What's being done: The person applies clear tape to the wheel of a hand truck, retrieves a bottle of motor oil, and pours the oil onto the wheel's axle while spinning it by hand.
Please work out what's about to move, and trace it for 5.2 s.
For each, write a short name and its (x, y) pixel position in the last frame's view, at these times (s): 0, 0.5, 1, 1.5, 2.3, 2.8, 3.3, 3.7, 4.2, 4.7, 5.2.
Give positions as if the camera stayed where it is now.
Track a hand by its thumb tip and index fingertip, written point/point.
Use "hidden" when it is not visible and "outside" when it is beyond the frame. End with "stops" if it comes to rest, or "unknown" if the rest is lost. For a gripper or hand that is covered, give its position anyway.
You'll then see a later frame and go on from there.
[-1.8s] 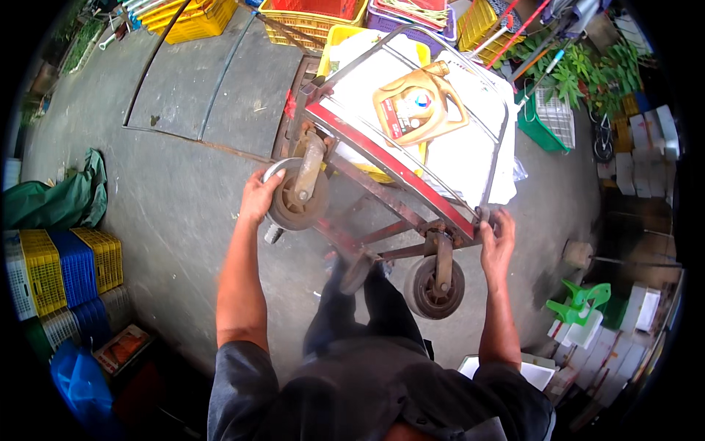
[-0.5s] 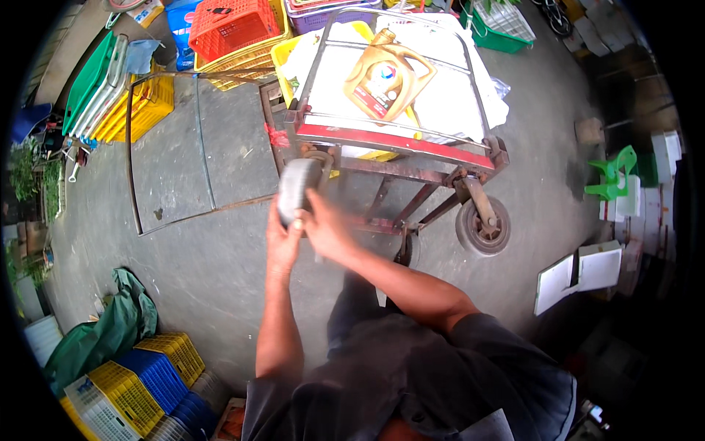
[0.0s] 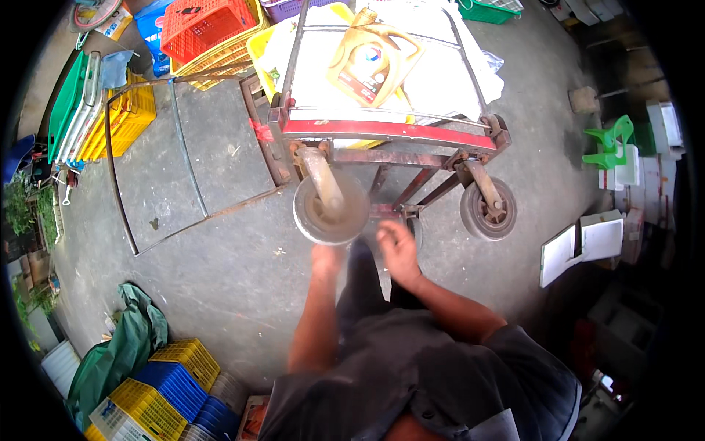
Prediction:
caster wheel with pale tread: (331, 206) (306, 199) (329, 210) (310, 199) (324, 209) (320, 202) stops
left hand: (332, 226)/(337, 218) (328, 205)/(336, 182) (283, 222)/(315, 198) (276, 238)/(305, 198) (269, 238)/(287, 217) (401, 163)/(379, 149) (399, 113)/(382, 108) (389, 113)/(374, 110) (389, 114)/(373, 110) (395, 112)/(377, 109) (396, 114)/(380, 111)
right hand: (381, 234)/(381, 225) (370, 244)/(370, 244) (399, 260)/(402, 256) (426, 266)/(427, 265) (512, 198)/(498, 196) (501, 192)/(491, 194) (490, 189)/(487, 201) (488, 193)/(482, 205) (485, 194)/(487, 199) (489, 197)/(481, 203) (492, 198)/(486, 203)

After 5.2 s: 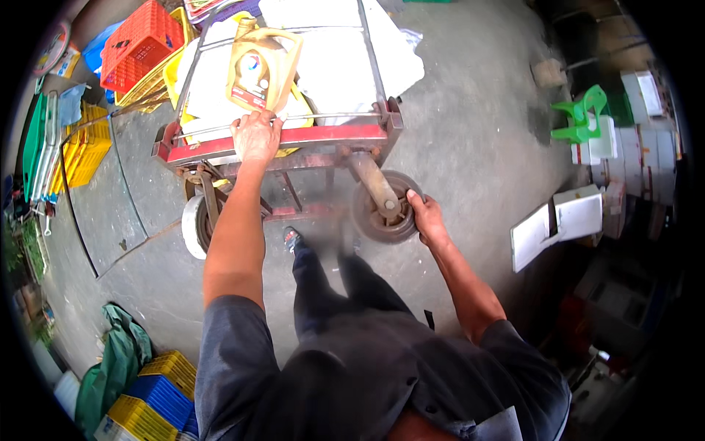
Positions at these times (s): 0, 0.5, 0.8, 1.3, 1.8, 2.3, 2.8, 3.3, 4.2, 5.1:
dark rusty caster wheel: (388, 206) (405, 208) (403, 207) (392, 212) (395, 217) (403, 217) (402, 220) (399, 223) (398, 219) (382, 225)
left hand: (283, 119)/(270, 119) (285, 123)/(275, 117) (373, 190)/(353, 190) (363, 195)/(357, 199) (356, 199)/(359, 206) (363, 197)/(362, 204) (358, 198)/(361, 202) (359, 195)/(361, 205) (365, 191)/(361, 201) (349, 194)/(352, 201)
right hand: (410, 194)/(409, 200) (423, 191)/(420, 197) (413, 184)/(409, 188) (393, 185)/(391, 188) (398, 187)/(399, 190) (408, 191)/(407, 194) (407, 191)/(408, 196) (408, 194)/(408, 199) (408, 190)/(408, 194) (396, 198)/(398, 201)

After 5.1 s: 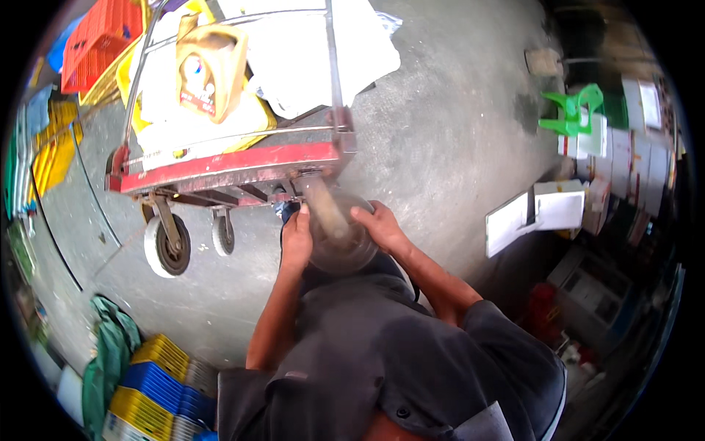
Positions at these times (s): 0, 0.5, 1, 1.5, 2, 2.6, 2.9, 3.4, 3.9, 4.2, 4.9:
dark rusty caster wheel: (340, 233) (326, 235) (325, 241) (327, 240) (329, 240) (330, 241) (332, 242) (341, 237) (347, 235) (345, 238) (345, 240)
left hand: (303, 208)/(308, 210) (286, 210)/(296, 213) (296, 216)/(296, 219) (298, 213)/(296, 219) (304, 212)/(304, 215) (304, 215)/(302, 217) (310, 213)/(304, 214) (317, 213)/(307, 212) (326, 212)/(311, 208) (325, 213)/(310, 208) (324, 215)/(309, 218)
right hand: (353, 213)/(358, 209) (342, 215)/(348, 211) (342, 217)/(347, 213) (342, 218)/(343, 214) (341, 223)/(352, 218) (345, 220)/(357, 214) (350, 219)/(356, 215) (357, 218)/(360, 214) (365, 213)/(361, 211) stops

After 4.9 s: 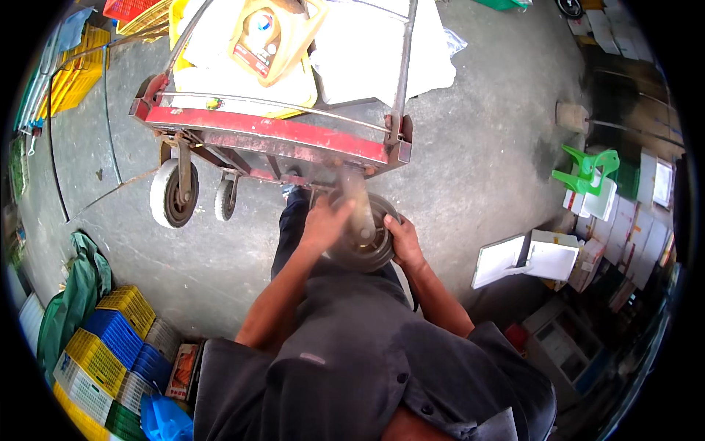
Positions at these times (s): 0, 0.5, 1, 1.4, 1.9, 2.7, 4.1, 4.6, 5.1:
dark rusty caster wheel: (362, 232) (369, 227) (372, 225) (378, 226) stops
left hand: (350, 201)/(331, 201) (353, 196)/(339, 195) (364, 184)/(365, 185) (369, 189)/(372, 182) (369, 187)/(375, 180) (369, 188)/(374, 186) (371, 191)/(374, 188) stops
right hand: (388, 213)/(380, 210) (390, 208)/(392, 209) (389, 197)/(393, 194) (387, 193)/(390, 193) (392, 195)/(398, 198) (392, 199)/(399, 199) (395, 201)/(398, 201) stops

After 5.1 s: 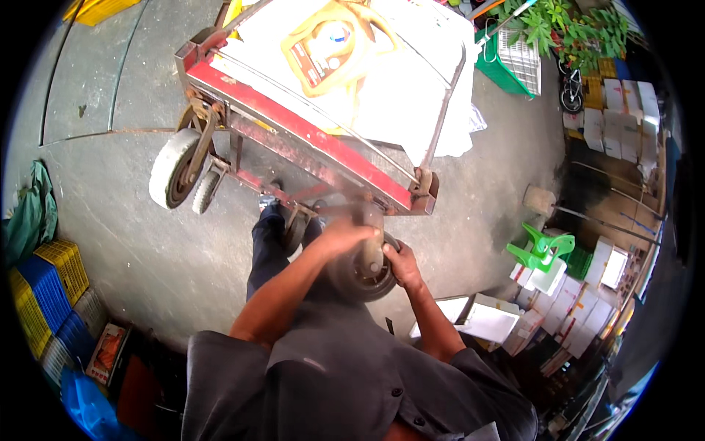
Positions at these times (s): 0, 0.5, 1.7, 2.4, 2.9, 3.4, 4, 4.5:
gold motor oil bottle: (336, 47) (336, 47) (406, 39) (494, 239) (466, 272) (460, 266) (453, 262) (451, 259)
gold bottle cap: hidden outside outside (461, 248) (414, 246) (415, 246) (401, 230) (337, 224)
left hand: (372, 232)/(369, 223) (375, 231)/(365, 235) (370, 224)/(359, 213) (430, 221)/(448, 170) (421, 202)/(377, 192) (416, 212)/(395, 192) (405, 193)/(371, 189) (339, 196)/(320, 198)
right hand: (384, 245)/(379, 242) (424, 130)/(422, 128) (447, 63)/(463, 54) (532, 256)/(555, 231) (494, 276)/(522, 254) (489, 271)/(514, 249) (478, 268)/(499, 249) (475, 262)/(490, 239)

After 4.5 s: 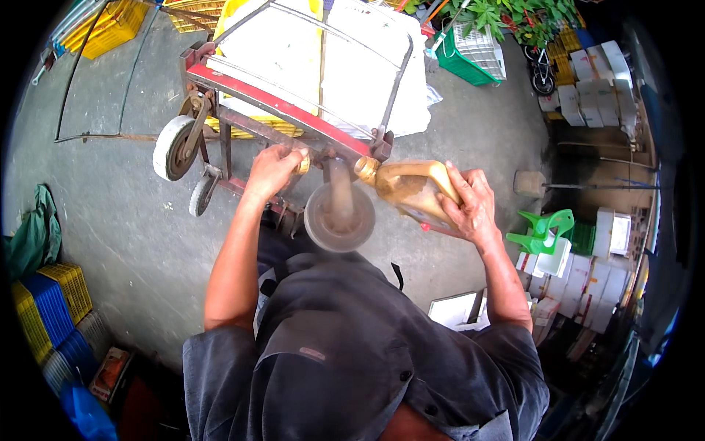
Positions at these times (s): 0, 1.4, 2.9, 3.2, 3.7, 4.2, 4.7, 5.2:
gold motor oil bottle: (416, 193) (406, 182) (435, 183) (440, 177) (420, 131) (331, 23) (302, 77) (297, 73)
gold bottle cap: (301, 164) (296, 184) (364, 137) (364, 132) (344, 86) outside (332, 44) (321, 36)
left hand: (305, 150)/(293, 163) (297, 173)/(289, 186) (371, 134)/(349, 124) (373, 141)/(364, 115) (351, 95)/(354, 51) (246, 145)/(245, 135) (250, 190)/(247, 181) (320, 206)/(309, 200)
right hand: (444, 198)/(448, 163) (440, 183)/(433, 144) (466, 200)/(488, 166) (468, 192)/(492, 160) (471, 147)/(484, 121) (374, 39)/(392, 36) (329, 92)/(332, 97) (391, 175)/(397, 175)

